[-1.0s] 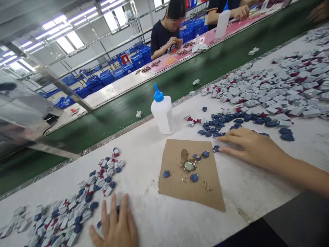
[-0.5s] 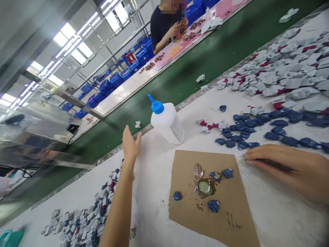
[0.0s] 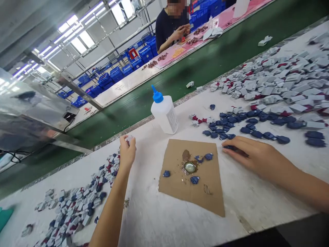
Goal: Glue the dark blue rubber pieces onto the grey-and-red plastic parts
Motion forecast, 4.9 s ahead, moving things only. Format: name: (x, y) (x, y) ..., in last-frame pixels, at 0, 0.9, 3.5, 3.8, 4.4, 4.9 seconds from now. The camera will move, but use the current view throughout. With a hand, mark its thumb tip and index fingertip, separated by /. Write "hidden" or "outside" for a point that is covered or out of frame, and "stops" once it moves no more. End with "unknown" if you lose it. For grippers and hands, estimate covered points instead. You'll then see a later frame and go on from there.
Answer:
grey-and-red plastic part: (129, 139) (150, 218) hidden hidden hidden hidden
grey-and-red plastic part: (190, 84) hidden (133, 116) (101, 180) (156, 208) (166, 202)
dark blue rubber piece: hidden hidden hidden hidden (186, 168) (173, 207)
left hand: (135, 138)/(130, 136) (159, 214)/(156, 205) (140, 115)/(140, 116) (121, 164)/(125, 165) (154, 209)/(153, 184) (165, 221)/(160, 202)
right hand: (228, 151)/(223, 148) (192, 167)/(192, 170) unknown

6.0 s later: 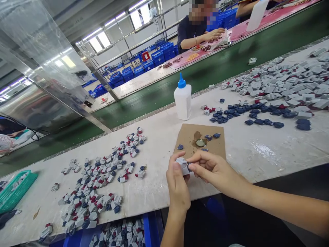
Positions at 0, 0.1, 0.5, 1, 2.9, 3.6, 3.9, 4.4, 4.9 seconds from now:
grey-and-red plastic part: (182, 165) (184, 165) (194, 167) (205, 172) hidden hidden hidden hidden hidden
dark blue rubber piece: (190, 167) (193, 169) (203, 171) hidden hidden hidden hidden hidden hidden
grey-and-red plastic part: (212, 74) (212, 74) (212, 74) (212, 74) (155, 121) (177, 168) (181, 170) (188, 176) (192, 179)
dark blue rubber piece: hidden hidden hidden hidden hidden (203, 138) (199, 144) (194, 160) (195, 169)
left hand: (174, 159)/(184, 154) (177, 159)/(187, 159) (192, 164)/(196, 158) (207, 168)/(203, 161) (154, 115)/(158, 118) (179, 169)/(175, 165) (183, 170)/(178, 169) (192, 174)/(185, 172) (197, 176)/(189, 175)
right hand: (189, 163)/(188, 168) (198, 142)/(185, 151) (195, 129)/(175, 149) (207, 125)/(195, 156) unknown

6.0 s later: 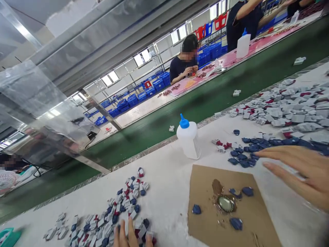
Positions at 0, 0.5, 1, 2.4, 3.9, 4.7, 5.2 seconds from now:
grey-and-red plastic part: (172, 128) (165, 133) (150, 198) (198, 245) outside hidden hidden
dark blue rubber piece: hidden hidden hidden (226, 206) outside hidden hidden
grey-and-red plastic part: (236, 93) (236, 93) (236, 93) (236, 93) (236, 93) (236, 93) (200, 124)

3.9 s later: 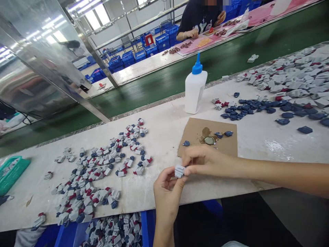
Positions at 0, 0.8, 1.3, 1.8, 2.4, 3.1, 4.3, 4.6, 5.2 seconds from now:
grey-and-red plastic part: (248, 48) (248, 48) (210, 70) (157, 99) (186, 160) (191, 160) (202, 159) (200, 159) (193, 157)
dark blue rubber piece: hidden hidden hidden hidden (209, 137) (208, 140) (198, 127) (191, 126) (191, 126)
left hand: (186, 173)/(182, 168) (146, 160)/(134, 147) unknown
right hand: (181, 169)/(184, 171) (251, 107)/(239, 107) (260, 124)/(264, 108) (240, 117)/(234, 116) (212, 137)/(209, 138) (212, 135)/(204, 135) (207, 126)/(205, 128) (226, 110)/(230, 113) (234, 116)/(229, 116)

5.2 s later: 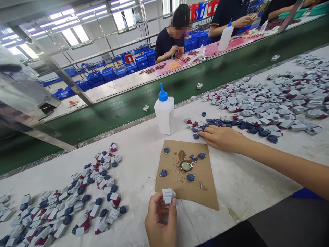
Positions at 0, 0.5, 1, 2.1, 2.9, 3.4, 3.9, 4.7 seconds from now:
grey-and-red plastic part: (169, 196) (165, 197) (164, 200) (165, 210) (109, 199) hidden hidden hidden
dark blue rubber piece: hidden (190, 162) (188, 161) (169, 206) hidden hidden hidden hidden
grey-and-red plastic part: (146, 108) (146, 108) (146, 108) (146, 108) (146, 108) (97, 125) (110, 175) (162, 209)
dark blue rubber piece: hidden hidden hidden hidden hidden hidden (205, 148) (178, 179)
left hand: (172, 196)/(165, 194) (169, 199)/(165, 197) (168, 201)/(165, 198) (174, 210)/(168, 205) (128, 210)/(112, 194) (103, 125)/(99, 125) (115, 166)/(118, 166) (169, 216)/(165, 205)
right hand: (205, 138)/(201, 136) (193, 163)/(187, 163) (191, 162)/(187, 162) (175, 204)/(166, 203) unknown

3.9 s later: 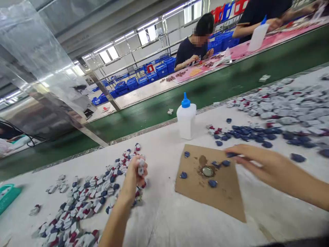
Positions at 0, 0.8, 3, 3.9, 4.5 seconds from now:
grey-and-red plastic part: (140, 167) (185, 202) hidden (150, 205) (150, 205)
dark blue rubber piece: (231, 154) (201, 180) hidden hidden hidden
grey-and-red plastic part: (170, 111) (170, 111) (141, 148) (189, 201) (201, 204)
dark blue rubber piece: hidden hidden hidden (212, 172) (212, 194)
left hand: (143, 161)/(144, 161) (192, 212)/(186, 203) (145, 148)/(141, 147) (196, 202)/(188, 198) (206, 195)/(209, 197)
right hand: (233, 162)/(219, 157) (203, 182)/(197, 181) (278, 148)/(276, 146) (209, 177)/(207, 167) (217, 199)/(209, 191)

